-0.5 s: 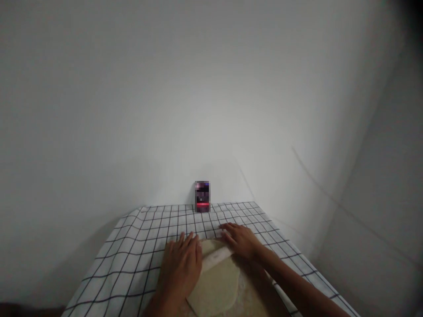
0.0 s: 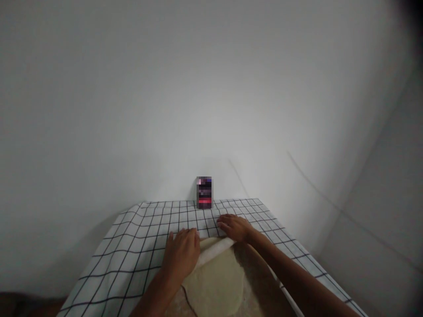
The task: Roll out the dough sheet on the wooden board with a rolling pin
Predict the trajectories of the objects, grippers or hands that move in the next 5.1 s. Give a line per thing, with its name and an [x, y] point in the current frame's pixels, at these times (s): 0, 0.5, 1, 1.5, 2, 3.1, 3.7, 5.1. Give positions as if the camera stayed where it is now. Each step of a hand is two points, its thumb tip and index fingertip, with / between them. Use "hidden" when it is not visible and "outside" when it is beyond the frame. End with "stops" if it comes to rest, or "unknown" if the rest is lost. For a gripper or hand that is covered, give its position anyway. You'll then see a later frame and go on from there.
wooden rolling pin: [213, 252] [223, 263] [221, 259] [210, 239] [213, 243] [217, 293] [219, 281] [223, 305]
left hand: [196, 235]/[198, 237] [205, 257]/[207, 244] [211, 253]/[205, 245] [199, 221]/[194, 231] [200, 228]/[198, 237] [204, 284]/[208, 279] [205, 255]/[204, 242] [208, 280]/[203, 255]
right hand: [219, 223]/[217, 224] [242, 251]/[235, 240] [230, 231]/[227, 235] [219, 212]/[220, 218] [222, 217]/[223, 223] [238, 295]/[246, 292] [244, 270]/[236, 258] [243, 287]/[234, 270]

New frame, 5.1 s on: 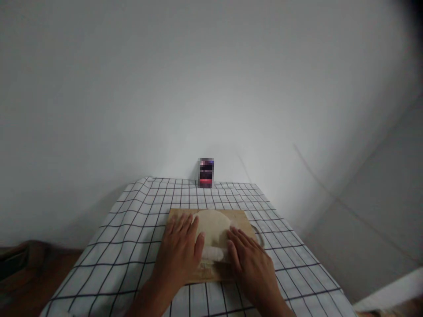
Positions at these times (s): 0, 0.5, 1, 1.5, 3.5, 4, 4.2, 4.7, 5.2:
wooden rolling pin: [212, 254] [212, 248] [213, 252] [214, 237] [213, 236] [205, 226] [207, 230] stops
left hand: [202, 235]/[200, 219] [203, 232]/[199, 218] [203, 239]/[200, 222] [205, 224]/[200, 213] [203, 239]/[205, 227] [191, 212]/[192, 214] [194, 219]/[194, 214] [193, 219]/[194, 213] [195, 224]/[196, 218]
right hand: [230, 243]/[224, 232] [227, 234]/[224, 226] [228, 237]/[224, 226] [221, 213]/[220, 207] [214, 213]/[212, 208] [210, 198]/[211, 203] [213, 204]/[214, 208] [205, 197]/[210, 205] [211, 204]/[213, 208]

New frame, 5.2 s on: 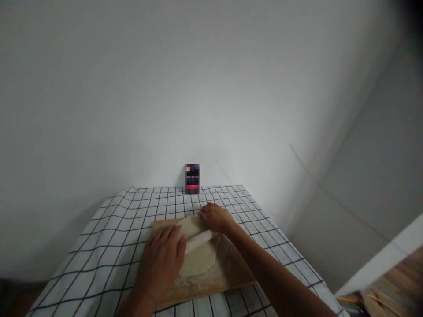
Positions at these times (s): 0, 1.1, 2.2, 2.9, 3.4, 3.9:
wooden rolling pin: [196, 241] [194, 235] [196, 242] [201, 238] [193, 224] [198, 229]
left hand: [182, 237]/[183, 229] [179, 226]/[180, 223] [180, 233]/[183, 230] [191, 227]/[190, 231] [180, 207]/[178, 215] [182, 217]/[183, 217]
right hand: [199, 212]/[202, 216] [197, 207]/[201, 211] [210, 219]/[212, 221] [206, 209]/[208, 220] [193, 193]/[199, 207] [206, 207]/[207, 211]

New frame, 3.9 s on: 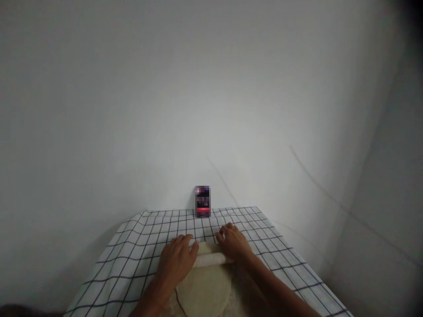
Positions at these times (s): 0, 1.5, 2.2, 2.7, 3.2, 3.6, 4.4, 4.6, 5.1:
wooden rolling pin: [210, 260] [208, 253] [209, 258] [207, 250] [211, 273] [209, 275] [207, 248] [209, 251] [211, 284]
left hand: [192, 245]/[194, 244] [194, 238]/[192, 242] [196, 248]/[197, 242] [196, 237]/[193, 235] [200, 277]/[199, 257] [201, 281]/[199, 259] [197, 231]/[191, 227] [196, 237]/[192, 232] [201, 294]/[201, 265]
right hand: [218, 234]/[219, 237] [218, 237]/[218, 240] [216, 237]/[218, 244] [214, 227]/[216, 236] [226, 262]/[219, 257] [224, 258]/[218, 252] [212, 229]/[217, 237] [216, 230]/[218, 238] [229, 278]/[224, 264]

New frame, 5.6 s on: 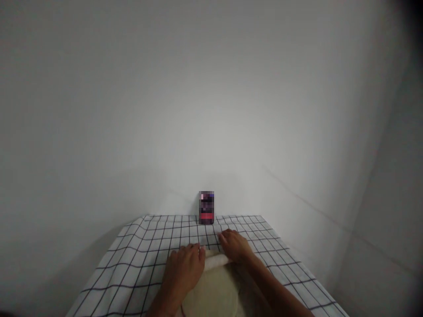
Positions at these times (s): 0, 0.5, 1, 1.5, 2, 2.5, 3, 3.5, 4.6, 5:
wooden rolling pin: [214, 262] [215, 264] [220, 297] [221, 264] [235, 221] [232, 231] [228, 256] [217, 245] [212, 270] [215, 273]
round pale dough sheet: [211, 288] [211, 288] [211, 288] [211, 288] [210, 283] [215, 281] [203, 290] [209, 302] stops
left hand: [201, 251]/[201, 250] [203, 254]/[199, 246] [209, 305]/[211, 271] [191, 268]/[194, 252] [213, 252]/[211, 253] [217, 270]/[216, 263] [211, 259]/[204, 263] [193, 223]/[196, 228] [199, 248]/[199, 252] [202, 266]/[204, 260]
right hand: [220, 233]/[220, 242] [222, 243]/[219, 244] [232, 307]/[229, 280] [245, 276]/[245, 276] [234, 236]/[242, 247] [225, 251]/[232, 260] [241, 289]/[236, 287] [229, 261]/[235, 263] [219, 262]/[220, 270] [223, 253]/[225, 266]

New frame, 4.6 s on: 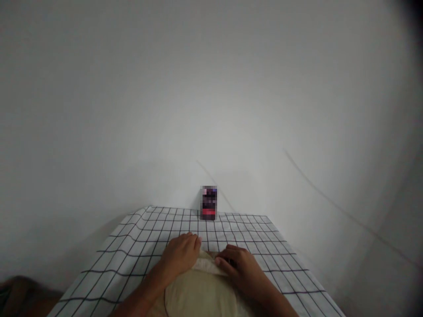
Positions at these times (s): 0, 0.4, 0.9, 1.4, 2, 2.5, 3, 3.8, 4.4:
wooden rolling pin: [208, 266] [210, 270] [210, 262] [210, 260] [210, 258] stops
left hand: [196, 243]/[197, 246] [198, 261]/[200, 255] [201, 243]/[200, 242] [202, 239]/[204, 236] [201, 234]/[198, 235] [198, 233]/[195, 237] [199, 232]/[196, 234] [196, 238]/[194, 238] [196, 240]/[196, 238]
right hand: [215, 259]/[216, 267] [221, 251]/[221, 264] [232, 253]/[221, 247] [231, 249]/[223, 247] [234, 250]/[223, 245] [239, 253]/[225, 246] [239, 255]/[225, 248] [238, 255]/[224, 245] [220, 242]/[219, 249]

